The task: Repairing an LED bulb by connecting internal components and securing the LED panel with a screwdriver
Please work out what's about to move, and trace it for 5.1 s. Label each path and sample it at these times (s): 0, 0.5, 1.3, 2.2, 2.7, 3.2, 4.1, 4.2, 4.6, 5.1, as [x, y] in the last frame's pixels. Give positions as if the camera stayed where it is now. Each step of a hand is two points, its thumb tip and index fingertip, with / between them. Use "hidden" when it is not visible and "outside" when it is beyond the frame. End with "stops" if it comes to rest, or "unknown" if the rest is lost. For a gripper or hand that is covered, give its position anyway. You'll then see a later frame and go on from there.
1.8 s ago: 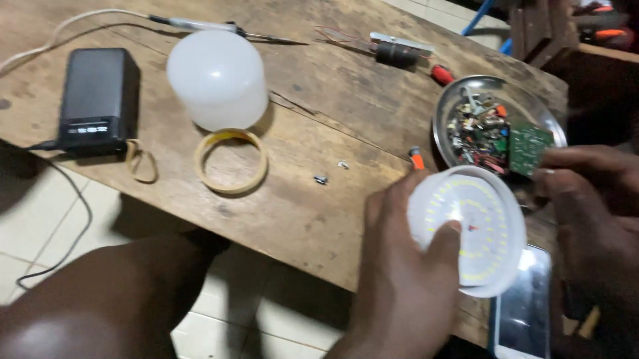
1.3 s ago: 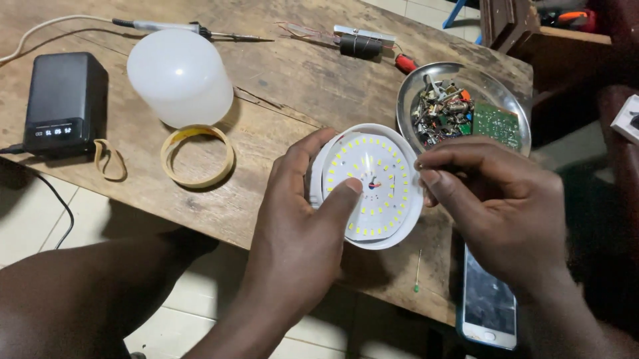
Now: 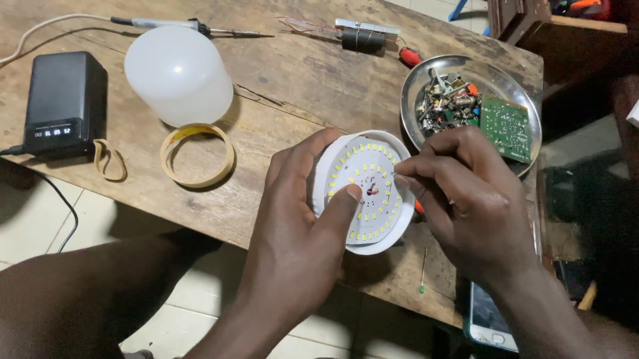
white bulb housing with LED panel: [364, 191] [362, 194] [359, 189] [353, 190] [359, 187] [357, 185] [351, 188] [347, 189] [351, 192] [308, 160]
orange and grey precision screwdriver: [418, 207] hidden hidden hidden hidden hidden hidden hidden hidden [407, 188]
small silver screw: [393, 175] [388, 182] [386, 175] [382, 173] [382, 174] [379, 170] [375, 170] [372, 176] [376, 174] hidden
left hand: [348, 191]/[334, 133] [348, 194]/[340, 134] [346, 187]/[332, 128] [338, 189]/[324, 133] [341, 190]/[335, 131] [340, 188]/[331, 126] [337, 191]/[322, 132] [336, 191]/[320, 133] [339, 192]/[325, 135] [295, 160]/[278, 109]
right hand: [400, 173]/[403, 162] [397, 182]/[396, 171] [395, 171]/[399, 165] [388, 175]/[389, 167] [388, 177]/[391, 170] [388, 168]/[393, 165] [382, 168]/[388, 171] [380, 171]/[385, 171] [381, 175]/[387, 173] [408, 166]/[416, 176]

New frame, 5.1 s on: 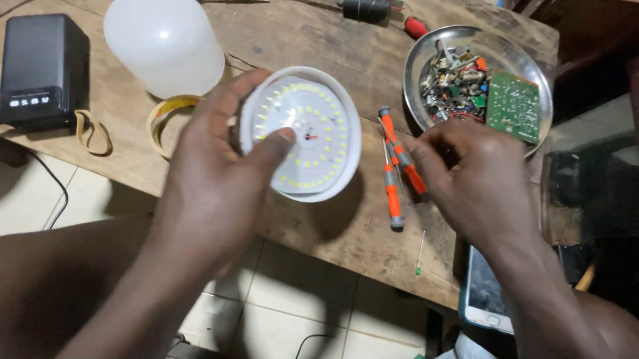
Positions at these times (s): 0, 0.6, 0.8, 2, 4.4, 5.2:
white bulb housing with LED panel: [302, 134] [252, 128] [274, 152] [314, 184] [228, 125] [191, 103]
orange and grey precision screwdriver: [407, 168] [407, 163] [413, 158] [445, 159] [322, 142] [322, 142]
orange screwdriver bit holder: hidden hidden hidden hidden outside [583, 173]
left hand: [287, 132]/[270, 77] [236, 129]/[217, 65] [259, 146]/[242, 93] [295, 175]/[293, 123] [215, 124]/[199, 74] [180, 141]/[179, 98]
right hand: [409, 144]/[417, 156] [411, 176]/[422, 170] [416, 173]/[416, 158] [438, 159]/[455, 144] unknown

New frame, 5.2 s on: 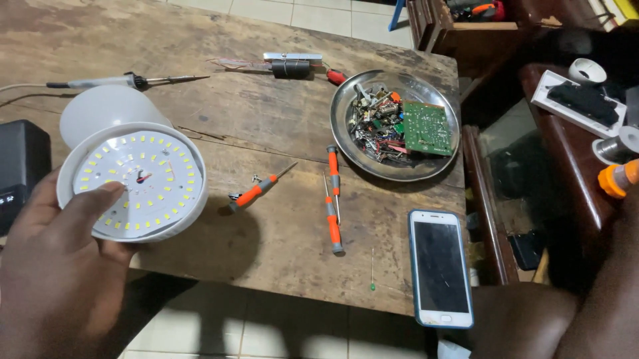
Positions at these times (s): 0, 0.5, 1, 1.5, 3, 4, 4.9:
white bulb housing with LED panel: [134, 182] [187, 170] [201, 160] [203, 157] [186, 153] stops
orange screwdriver bit holder: [466, 182] [409, 181] [293, 274] [296, 268] [290, 250] [281, 237] [250, 238]
clear cap with orange loop: hidden [460, 133] [305, 235] [307, 231] [321, 212] [287, 223] [280, 126]
left hand: [127, 218]/[121, 182] [168, 178]/[138, 128] [184, 175]/[167, 124] [188, 163]/[165, 114] [265, 226]/[256, 187] [296, 253]/[270, 186] [254, 232]/[234, 195]

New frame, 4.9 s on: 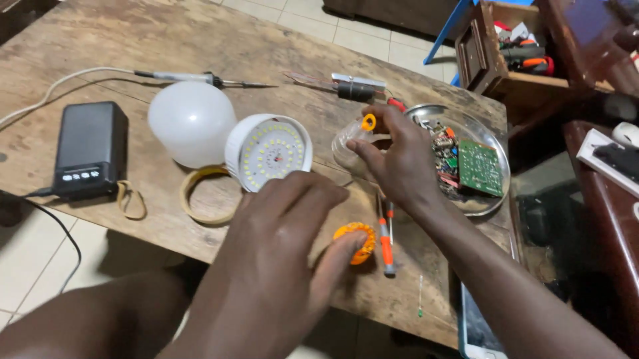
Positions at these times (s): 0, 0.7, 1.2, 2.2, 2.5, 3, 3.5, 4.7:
orange screwdriver bit holder: [354, 243] [341, 239] [345, 238] [359, 240] [358, 241] [361, 241] stops
red screwdriver handle: [396, 104] [408, 86] [467, 120] [503, 208] [485, 211] [483, 215] [421, 253] [415, 252]
left hand: [358, 238]/[346, 202] [329, 235]/[306, 216] [327, 235]/[332, 215] [342, 260]/[360, 259] [344, 259]/[353, 257] [356, 253]/[358, 257] [359, 245]/[360, 243] [316, 187]/[311, 189]
right hand: [348, 143]/[362, 113] [402, 99]/[415, 73] [488, 117]/[489, 98] [531, 208]/[520, 185] [511, 207]/[497, 187] [509, 209]/[492, 186] [416, 229]/[397, 214] [390, 249]/[389, 240]

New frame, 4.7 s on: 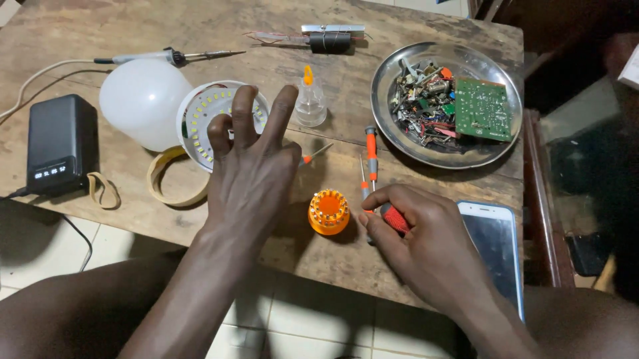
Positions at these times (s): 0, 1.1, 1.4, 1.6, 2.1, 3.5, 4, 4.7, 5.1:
red screwdriver handle: [394, 217] [397, 218] [398, 218] [402, 218] [400, 208] [416, 198] [418, 210] [407, 226] [408, 221]
small silver screw: hidden hidden hidden hidden [305, 178] [314, 194] [329, 196] [330, 197] [335, 204]
left hand: [283, 161]/[277, 164] [276, 163]/[275, 172] [279, 158]/[277, 170] [281, 163]/[280, 162] [305, 183]/[293, 178] [306, 196]/[307, 183] [317, 201]/[314, 180] [320, 199]/[319, 185] [330, 204]/[325, 194]
right hand: [365, 217]/[364, 208] [369, 216]/[367, 206] [369, 216]/[367, 205] [374, 215]/[371, 206] [369, 206]/[361, 200] [378, 171]/[377, 187] [353, 198]/[356, 194] [346, 205]/[346, 196] [350, 215]/[359, 194]

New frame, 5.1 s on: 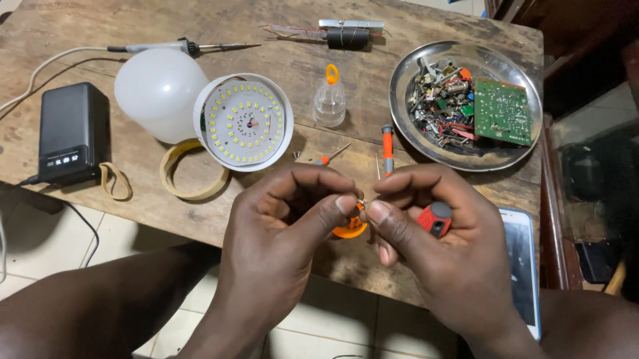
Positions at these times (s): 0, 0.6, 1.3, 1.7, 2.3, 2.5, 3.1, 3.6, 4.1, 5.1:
orange screwdriver bit holder: [350, 223] [350, 223] [350, 223] [350, 223] [350, 223] [350, 223] [350, 223] [346, 206] [360, 160] [359, 159]
red screwdriver handle: [434, 219] [434, 210] [431, 175] [418, 181] [400, 201] [396, 207] [391, 183] [377, 201] [412, 176] [388, 224]
small metal screwdriver bit: [362, 203] [365, 206] [349, 187] [345, 191] [332, 180] [334, 188] [388, 173] [374, 187] [413, 163] [389, 200]
small silver screw: [357, 200] hidden hidden hidden hidden hidden hidden hidden hidden [335, 209]
left hand: [352, 200]/[347, 190] [363, 209]/[358, 201] [335, 193]/[332, 176] [333, 192]/[332, 179] [319, 180]/[316, 163] [327, 189]/[323, 171] [318, 184]/[322, 166] [302, 197]/[313, 187] [310, 190]/[312, 198] [208, 124]/[154, 100]
right hand: [373, 212]/[383, 191] [376, 210]/[387, 180] [465, 165]/[426, 157] [422, 183]/[406, 165] [373, 209]/[398, 190] [369, 215]/[390, 198] [396, 197]/[369, 178] [335, 226]/[359, 189] [360, 173]/[389, 166] [338, 212]/[352, 216]

